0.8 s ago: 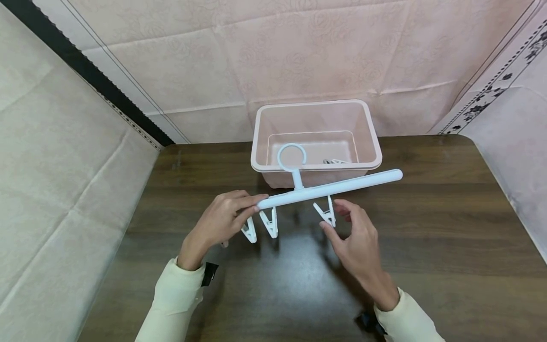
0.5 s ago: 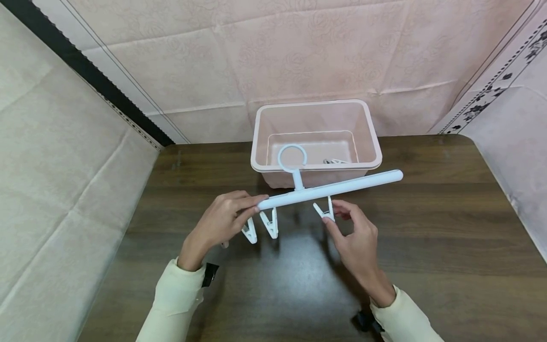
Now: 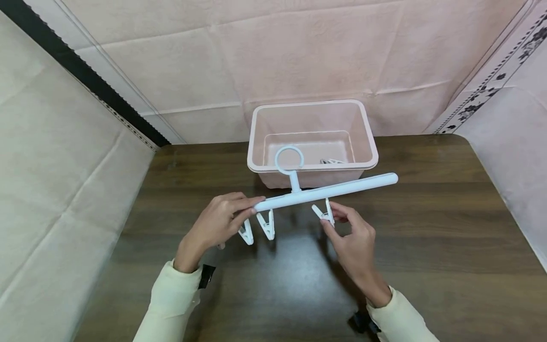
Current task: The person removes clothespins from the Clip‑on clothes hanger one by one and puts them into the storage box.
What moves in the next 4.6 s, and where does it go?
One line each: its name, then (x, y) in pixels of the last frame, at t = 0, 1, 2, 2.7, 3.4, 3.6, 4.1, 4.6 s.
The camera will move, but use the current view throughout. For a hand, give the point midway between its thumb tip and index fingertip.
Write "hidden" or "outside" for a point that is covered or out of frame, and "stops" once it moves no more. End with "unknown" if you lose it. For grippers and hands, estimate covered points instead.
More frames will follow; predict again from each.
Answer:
white clothespin: (326, 214) (338, 213) (341, 212) (342, 213) (343, 219) (344, 216) (348, 204) (352, 181)
right hand: (324, 212) (334, 209) (338, 205) (341, 211) (342, 218) (343, 217) (349, 205) (352, 180)

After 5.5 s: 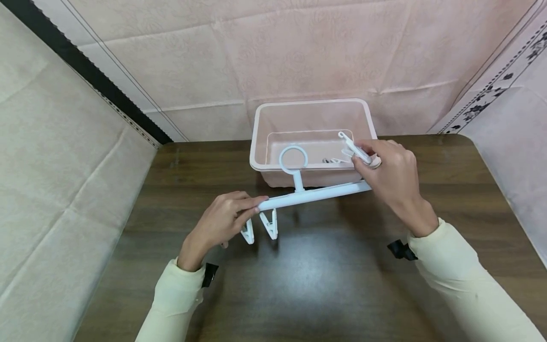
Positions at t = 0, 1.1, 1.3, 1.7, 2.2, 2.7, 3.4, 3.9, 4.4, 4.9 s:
light blue clip-on hanger: (301, 197) (298, 199) (297, 199) (297, 199) (297, 199) (298, 200) (301, 203) (306, 209) (307, 212) (308, 214)
white clothespin: (356, 152) (347, 143) (345, 144) hidden hidden hidden hidden hidden hidden hidden
left hand: (261, 206) (259, 207) (259, 207) (258, 207) (259, 207) (259, 208) (262, 211) (265, 214) stops
right hand: (356, 148) (346, 143) (345, 142) (344, 142) (345, 143) (348, 156) (343, 187) (342, 201) (342, 210) (344, 215)

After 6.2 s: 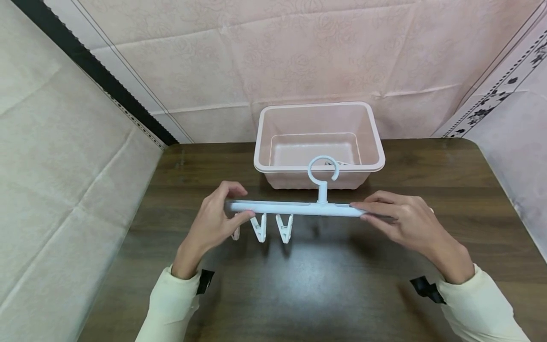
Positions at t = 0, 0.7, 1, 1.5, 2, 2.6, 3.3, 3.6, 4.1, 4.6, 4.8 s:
pink clothespin: (235, 231) (236, 222) (236, 222) (235, 220) (236, 220) (237, 217) (240, 215) (238, 214) (236, 212) (234, 209) (234, 207)
white clothespin: (260, 229) (262, 225) (262, 225) (262, 223) (262, 222) (264, 221) (265, 219) (265, 219) (265, 219) (265, 216) (264, 220)
left hand: (247, 203) (237, 205) (235, 208) (232, 211) (231, 213) (236, 214) (237, 215) (235, 214) (231, 213) stops

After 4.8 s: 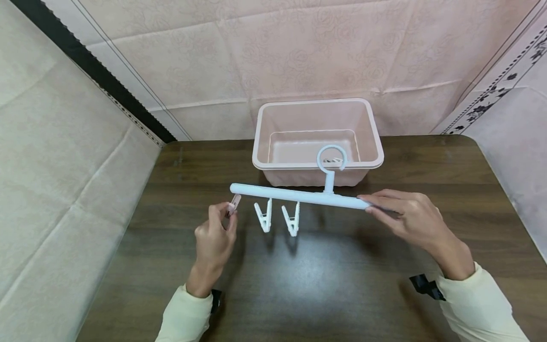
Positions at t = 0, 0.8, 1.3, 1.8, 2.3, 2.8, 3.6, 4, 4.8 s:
pink clothespin: (233, 204) (231, 204) (229, 206) (226, 198) (235, 181) (251, 159) (275, 141) (280, 146) (291, 155)
white clothespin: (264, 218) (271, 212) (272, 209) (274, 210) (279, 211) (279, 216) (281, 220) (281, 220) (281, 216)
left hand: (228, 208) (225, 208) (221, 213) (221, 204) (228, 185) (245, 158) (271, 138) (272, 140) (272, 150)

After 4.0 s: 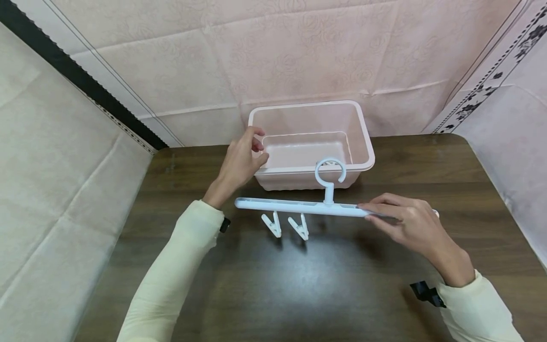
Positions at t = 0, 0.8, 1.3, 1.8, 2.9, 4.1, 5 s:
light blue clip-on hanger: (328, 207) (329, 205) (329, 202) (327, 200) stops
pink clothespin: (270, 150) (281, 159) stops
white clothespin: (273, 225) (273, 221) (272, 217) (270, 216) (266, 213) (265, 210) (257, 210)
left hand: (262, 144) (262, 154) (254, 167) (247, 188) (259, 210) (264, 211) (254, 211)

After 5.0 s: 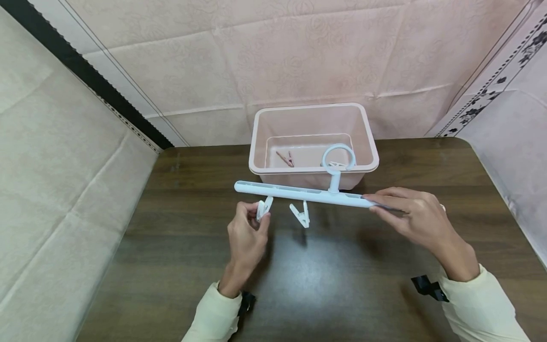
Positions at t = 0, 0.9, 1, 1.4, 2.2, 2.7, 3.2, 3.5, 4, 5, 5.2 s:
white clothespin: (263, 209) (266, 206) (266, 206) (263, 208) (263, 209) (263, 195) (259, 177) (259, 169) (263, 156) (272, 142) (273, 140)
left hand: (261, 210) (264, 212) (263, 212) (260, 214) (258, 211) (257, 199) (253, 180) (254, 170) (257, 155) (268, 138) (270, 136)

